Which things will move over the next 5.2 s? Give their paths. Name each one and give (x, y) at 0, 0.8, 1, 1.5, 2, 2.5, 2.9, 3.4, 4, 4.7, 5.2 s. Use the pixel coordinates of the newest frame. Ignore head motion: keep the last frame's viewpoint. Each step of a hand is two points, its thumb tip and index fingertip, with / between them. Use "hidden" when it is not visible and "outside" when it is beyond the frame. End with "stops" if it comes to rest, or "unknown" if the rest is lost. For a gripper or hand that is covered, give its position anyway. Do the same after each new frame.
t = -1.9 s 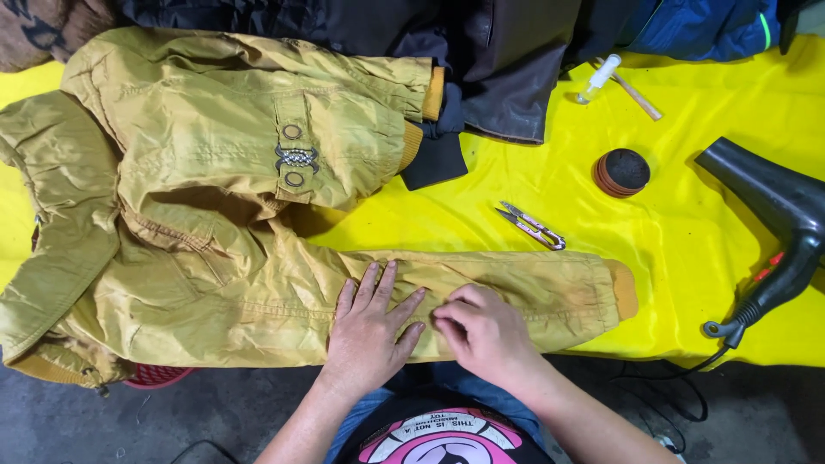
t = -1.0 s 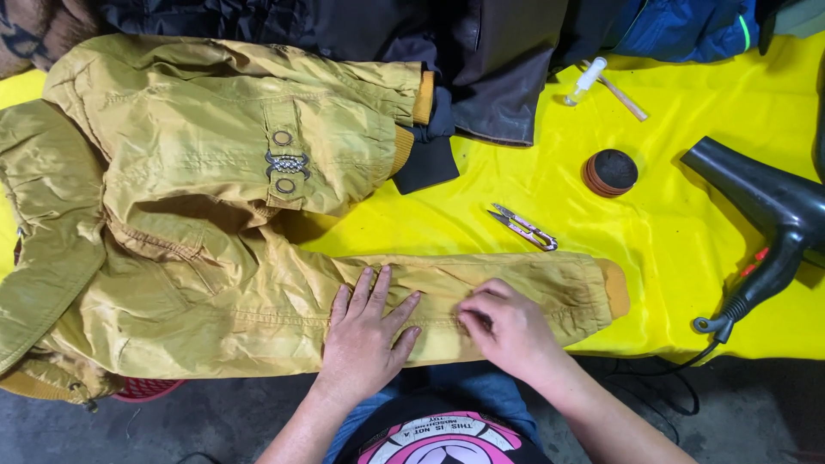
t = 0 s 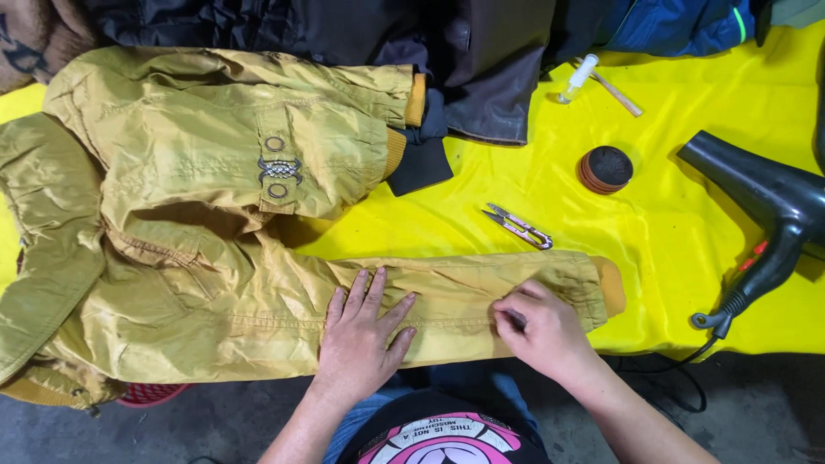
small dark rubbing tool: (513, 318) (439, 326) (470, 325) (453, 328) (508, 305) (533, 283) (418, 327) (413, 335) (435, 330) (451, 324) (412, 323)
left hand: (413, 329)/(413, 294) (413, 329)/(412, 294) (413, 329)/(412, 295) (413, 329)/(413, 294) (414, 329)/(414, 297) (338, 318)/(326, 279) (336, 319)/(321, 280) (334, 320)/(322, 280) (335, 321)/(321, 280) (333, 320)/(322, 279) (318, 319)/(320, 281)
right hand: (495, 315)/(494, 312) (428, 320)/(425, 313) (455, 322)/(450, 319) (437, 324)/(435, 320) (487, 302)/(488, 297) (513, 280)/(513, 271) (410, 324)/(406, 315) (404, 331)/(399, 327) (421, 325)/(421, 323) (436, 326)/(439, 326) (397, 324)/(399, 323)

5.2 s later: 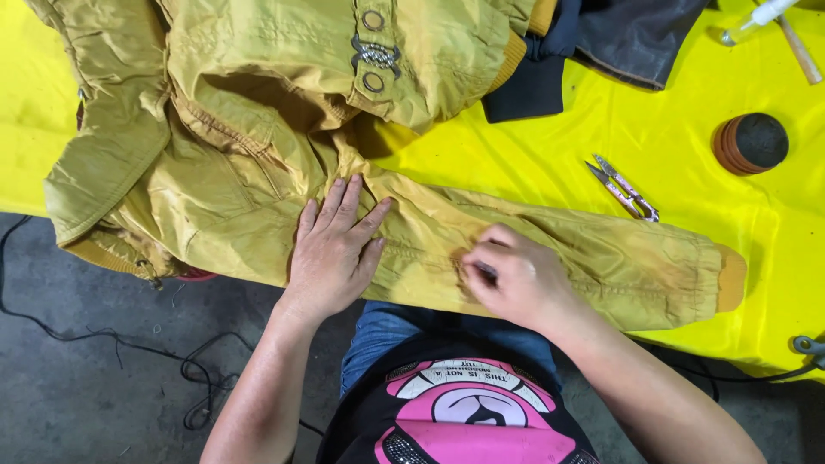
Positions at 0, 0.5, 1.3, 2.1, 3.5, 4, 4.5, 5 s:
small dark rubbing tool: (483, 269) (428, 264) (440, 264) hidden (488, 276) (469, 270) (456, 278) (463, 264)
left hand: (382, 242)/(391, 202) (361, 234)/(358, 213) (362, 234)/(355, 204) stops
right hand: (467, 267)/(468, 266) (419, 257)/(422, 256) (427, 261)/(431, 262) (396, 268)/(401, 271) (471, 267)/(473, 268) (461, 267)/(457, 256) (443, 271)/(439, 262) (440, 262)/(441, 257)

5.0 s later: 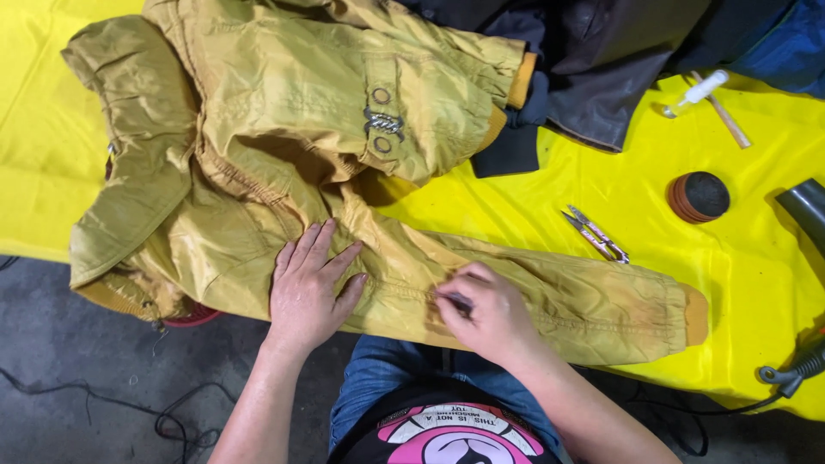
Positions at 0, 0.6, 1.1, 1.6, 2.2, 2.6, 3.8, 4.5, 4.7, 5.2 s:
small dark rubbing tool: (456, 303) (383, 296) (397, 298) hidden hidden hidden hidden hidden hidden hidden
left hand: (365, 277)/(359, 249) (293, 254)/(262, 218) (280, 243)/(258, 231) (275, 239)/(255, 229) (277, 238)/(255, 226) (277, 239)/(255, 227) (277, 236)/(255, 226) (275, 236)/(255, 224) (277, 241)/(258, 226) (262, 251)/(261, 227)
right hand: (435, 301)/(436, 296) (378, 298)/(371, 292) (387, 298)/(386, 299) (385, 302)/(387, 304) (346, 294)/(350, 295) (349, 301)/(353, 298) (347, 300)/(349, 298) (313, 282)/(321, 281) (299, 274)/(306, 270) (288, 265)/(283, 263)

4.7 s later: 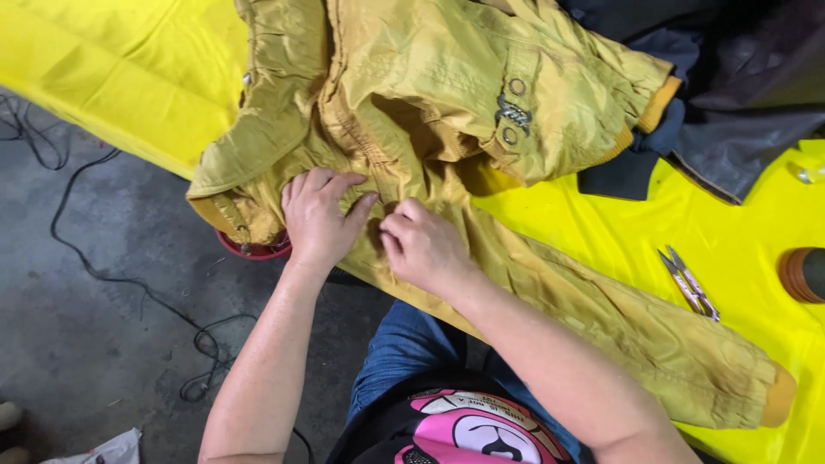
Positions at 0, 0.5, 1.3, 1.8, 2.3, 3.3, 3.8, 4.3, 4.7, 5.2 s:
small dark rubbing tool: hidden hidden hidden hidden hidden (504, 290) (555, 330) (588, 364) (625, 385) (618, 372)
left hand: (373, 203)/(360, 183) (356, 208)/(361, 186) (354, 201)/(361, 183) (355, 199)/(358, 183) (354, 199)/(358, 182) (386, 233)/(388, 214) (463, 306)/(465, 274) (501, 333)/(507, 306) (545, 355)/(555, 330) (546, 353)/(555, 330)
right hand: (385, 239)/(392, 237) (377, 228)/(372, 224) (376, 235)/(381, 236) (373, 228)/(374, 225) (389, 236)/(393, 236) (482, 286)/(484, 285) (536, 320)/(537, 320) (566, 350)/(567, 347) (607, 366)/(610, 363) (604, 353)/(604, 349)

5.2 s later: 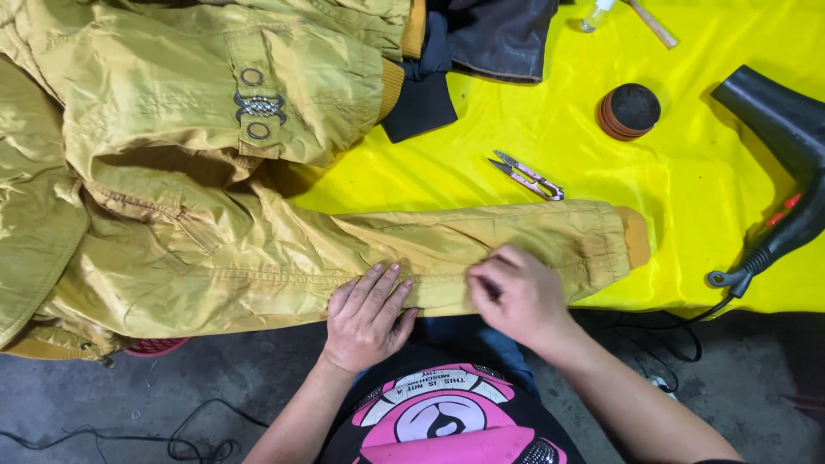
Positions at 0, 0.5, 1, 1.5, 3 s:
small dark rubbing tool: (490, 289) (457, 291) (449, 288) (463, 287) (533, 288)
right hand: (472, 279)/(471, 276) (442, 284)/(445, 283) (435, 283)/(437, 280) (449, 282)/(445, 273) (511, 285)/(512, 279)

